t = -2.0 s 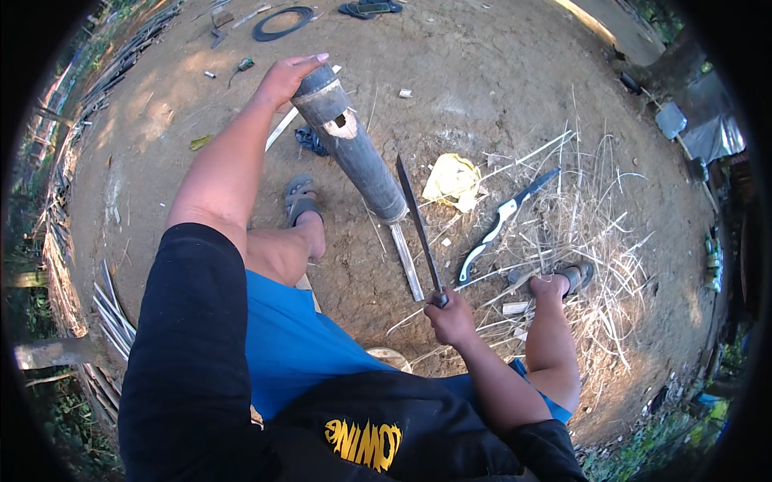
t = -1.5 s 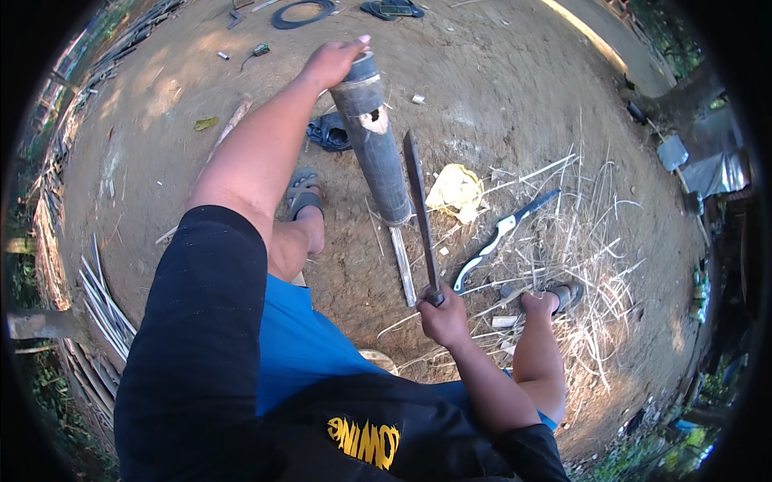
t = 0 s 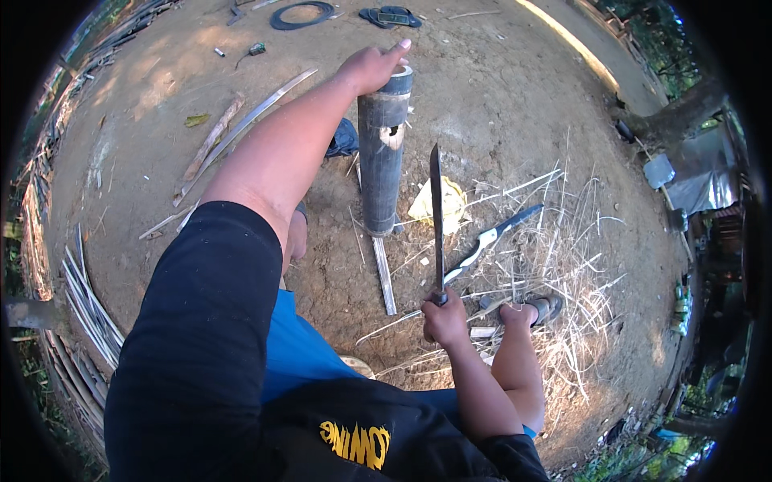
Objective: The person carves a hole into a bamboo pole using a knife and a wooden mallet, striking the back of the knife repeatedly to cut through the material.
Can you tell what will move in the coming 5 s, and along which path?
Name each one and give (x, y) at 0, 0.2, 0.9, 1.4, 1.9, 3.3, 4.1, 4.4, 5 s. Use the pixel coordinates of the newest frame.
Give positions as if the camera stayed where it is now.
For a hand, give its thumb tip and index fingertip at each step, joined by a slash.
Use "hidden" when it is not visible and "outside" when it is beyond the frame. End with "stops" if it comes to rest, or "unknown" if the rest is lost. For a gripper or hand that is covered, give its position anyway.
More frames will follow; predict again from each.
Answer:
bamboo tube with a hole: (382, 153) (383, 157) (372, 179) (350, 176) (339, 177) (359, 192) (369, 183) stops
machete with a wooden handle: (438, 239) (434, 248) (421, 293) stops
left hand: (408, 45)/(402, 63) (413, 55)/(406, 70) (374, 90)/(369, 76) (319, 93)/(315, 84) (298, 96)/(292, 88) (377, 117)/(364, 95) (367, 96)/(370, 92) stops
right hand: (426, 305)/(428, 303) (427, 314)/(430, 312) (421, 337)/(430, 327) (409, 337)/(416, 336) (411, 335)/(419, 334) (418, 333)/(429, 326) (415, 334)/(423, 330) stops

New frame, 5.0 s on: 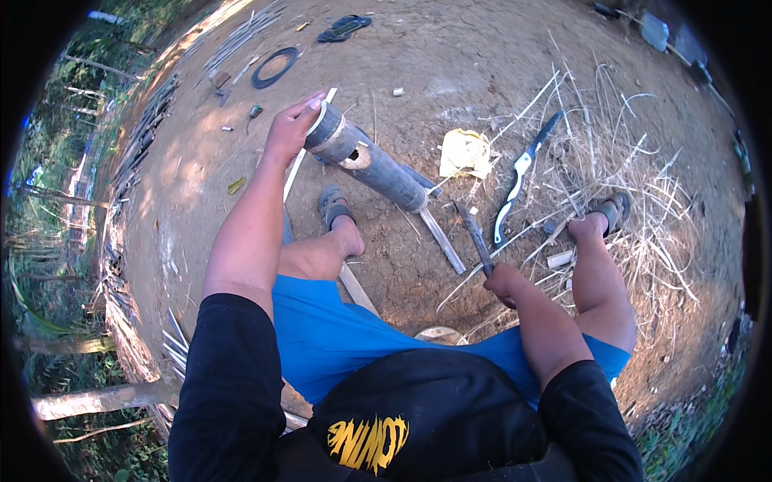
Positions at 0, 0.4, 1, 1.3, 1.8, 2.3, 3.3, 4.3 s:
bamboo tube with a hole: (365, 160) (366, 161) (365, 160) (365, 160) (364, 160) (358, 162) (350, 168) (358, 165)

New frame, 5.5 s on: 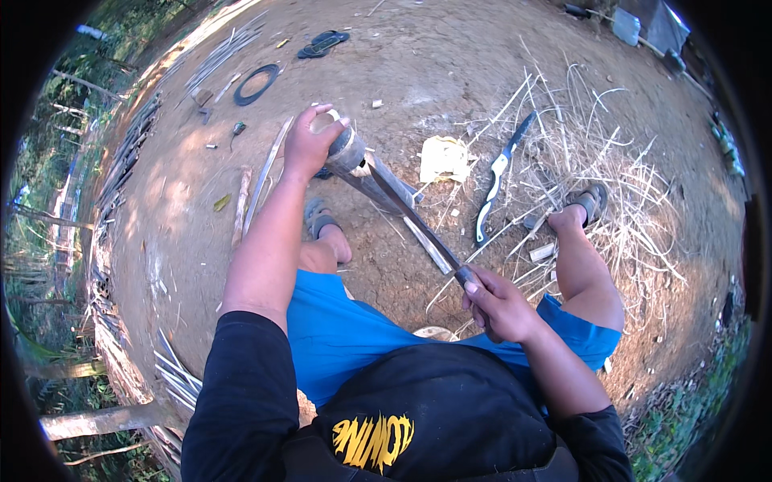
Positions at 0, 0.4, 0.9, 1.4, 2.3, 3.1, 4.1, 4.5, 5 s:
bamboo tube with a hole: (365, 172) (365, 176) (369, 178) (374, 171) (367, 169) (361, 172) (358, 140) stops
machete with a wooden handle: (428, 235) (424, 235) (438, 231) (433, 231) (384, 229) (413, 230) (419, 193) (448, 189) (520, 102)
left hand: (346, 122)/(330, 109) (354, 131)/(334, 114) (367, 142)/(350, 112) (377, 128)/(357, 103) (333, 122)/(311, 111) (325, 123)/(316, 103) (334, 69)/(332, 73) stops
right hand: (468, 284)/(457, 272) (461, 277)/(450, 279) (473, 270)/(468, 278) (465, 276)/(451, 270) (377, 267)/(373, 260) (436, 289)/(445, 277) (432, 236)/(444, 238) (438, 201)/(446, 203) (446, 151)/(448, 151)

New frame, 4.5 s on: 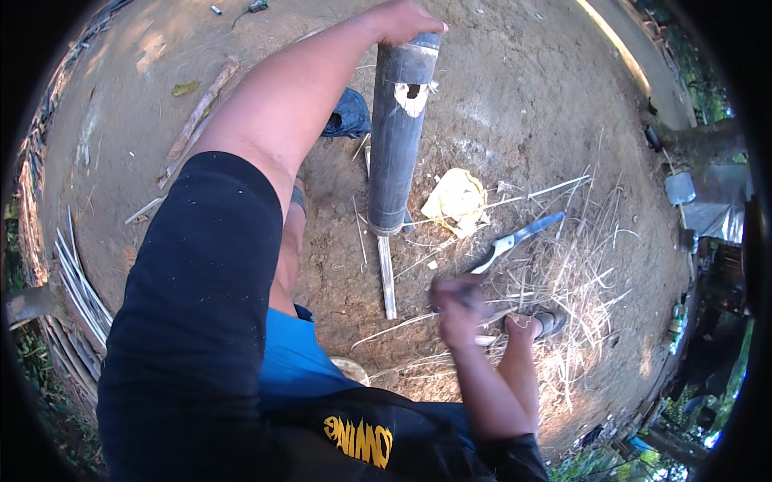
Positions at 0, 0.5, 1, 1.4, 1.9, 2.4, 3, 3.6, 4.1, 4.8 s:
bamboo tube with a hole: (397, 133) (400, 139) (400, 136) (400, 137) (403, 136) (407, 138) (408, 138) (421, 160) (427, 179) (421, 178)
machete with a wooden handle: (464, 295) (613, 359) (628, 321) (440, 257) (628, 386) (645, 252) (503, 207) (452, 225) (441, 245) (419, 235)
left hand: (431, 36)/(424, 32) (444, 37)/(436, 37) (447, 34)/(434, 35) (443, 33)/(431, 35) (446, 28)/(422, 31) (445, 32)/(427, 33) (452, 32)/(438, 35) (492, 42)/(476, 61) (488, 115)/(494, 86) (461, 90)/(451, 66)
right hand: (446, 303)/(451, 307) (509, 296)/(511, 298) (523, 294)/(526, 294) (428, 326)/(432, 328) (552, 314)/(549, 310) (545, 284)/(555, 275) (471, 305)/(471, 294) (440, 306)/(440, 300) (419, 320)/(422, 315) (413, 306)/(418, 299)

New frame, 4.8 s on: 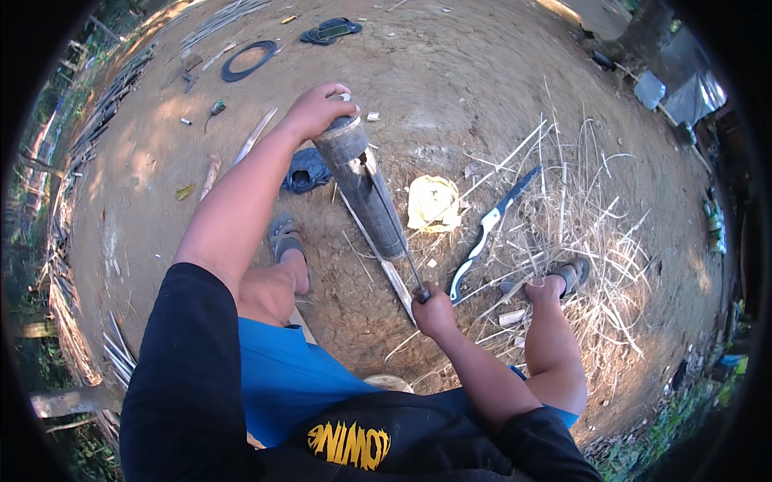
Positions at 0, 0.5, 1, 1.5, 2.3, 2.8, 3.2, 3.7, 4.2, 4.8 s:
bamboo tube with a hole: (364, 187) (355, 194) (338, 208) (355, 216) (351, 240) (330, 248) (329, 243) (340, 245) (360, 254) (365, 258)
machete with a wooden handle: (398, 237) (380, 238) (366, 249) (429, 297) (462, 330) (442, 323) stops
left hand: (357, 110)/(348, 97) (324, 113)/(317, 110) (277, 141)/(276, 146) (318, 145)/(307, 131) (300, 198)/(287, 164) (262, 225)/(253, 192) (261, 217)/(253, 185) (273, 219)/(271, 177) (306, 232)/(295, 175) (322, 245)/(306, 185)
right hand: (416, 299)/(420, 293) (406, 296)/(409, 288) (390, 304)/(395, 297) (413, 347)/(415, 345) (436, 348)/(436, 344) (417, 351)/(419, 347) stops

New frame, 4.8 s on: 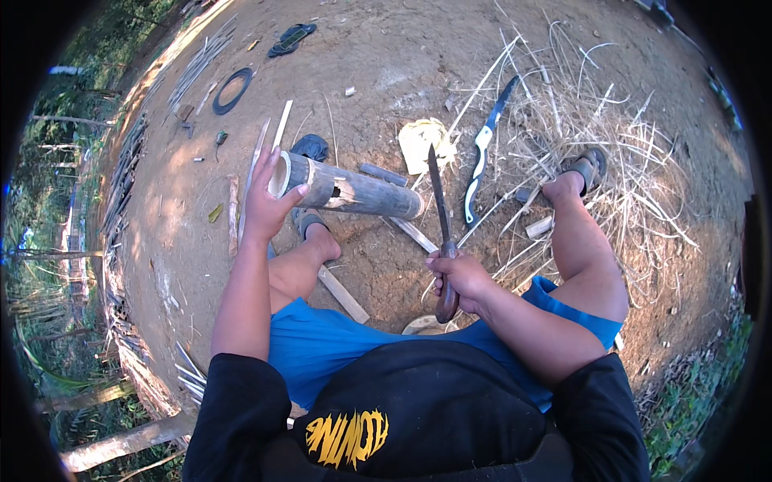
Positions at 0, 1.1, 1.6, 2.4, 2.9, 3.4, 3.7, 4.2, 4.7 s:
bamboo tube with a hole: (347, 190) (349, 187) (344, 163) (380, 130) (373, 135) (399, 126) (403, 123) (398, 127) (396, 128)
machete with a wooden handle: (444, 229) (443, 230) (443, 228) (462, 199) (461, 206) (455, 200) (456, 191) (450, 201) (446, 201)
left hand: (305, 189)/(280, 149) (314, 198)/(286, 142) (303, 138)/(270, 125) (362, 86)/(335, 97) (390, 180)/(362, 175) (426, 179)/(403, 183) (434, 174)/(407, 177) (425, 179)/(398, 179) (425, 181)/(392, 179)
right hand: (427, 262)/(431, 258) (428, 264)/(429, 259) (428, 263)/(431, 260) (449, 228)/(453, 228) (452, 242)/(456, 240) (444, 242)/(452, 237) (444, 234)/(453, 231) (444, 244)/(453, 239) (440, 244)/(450, 238)

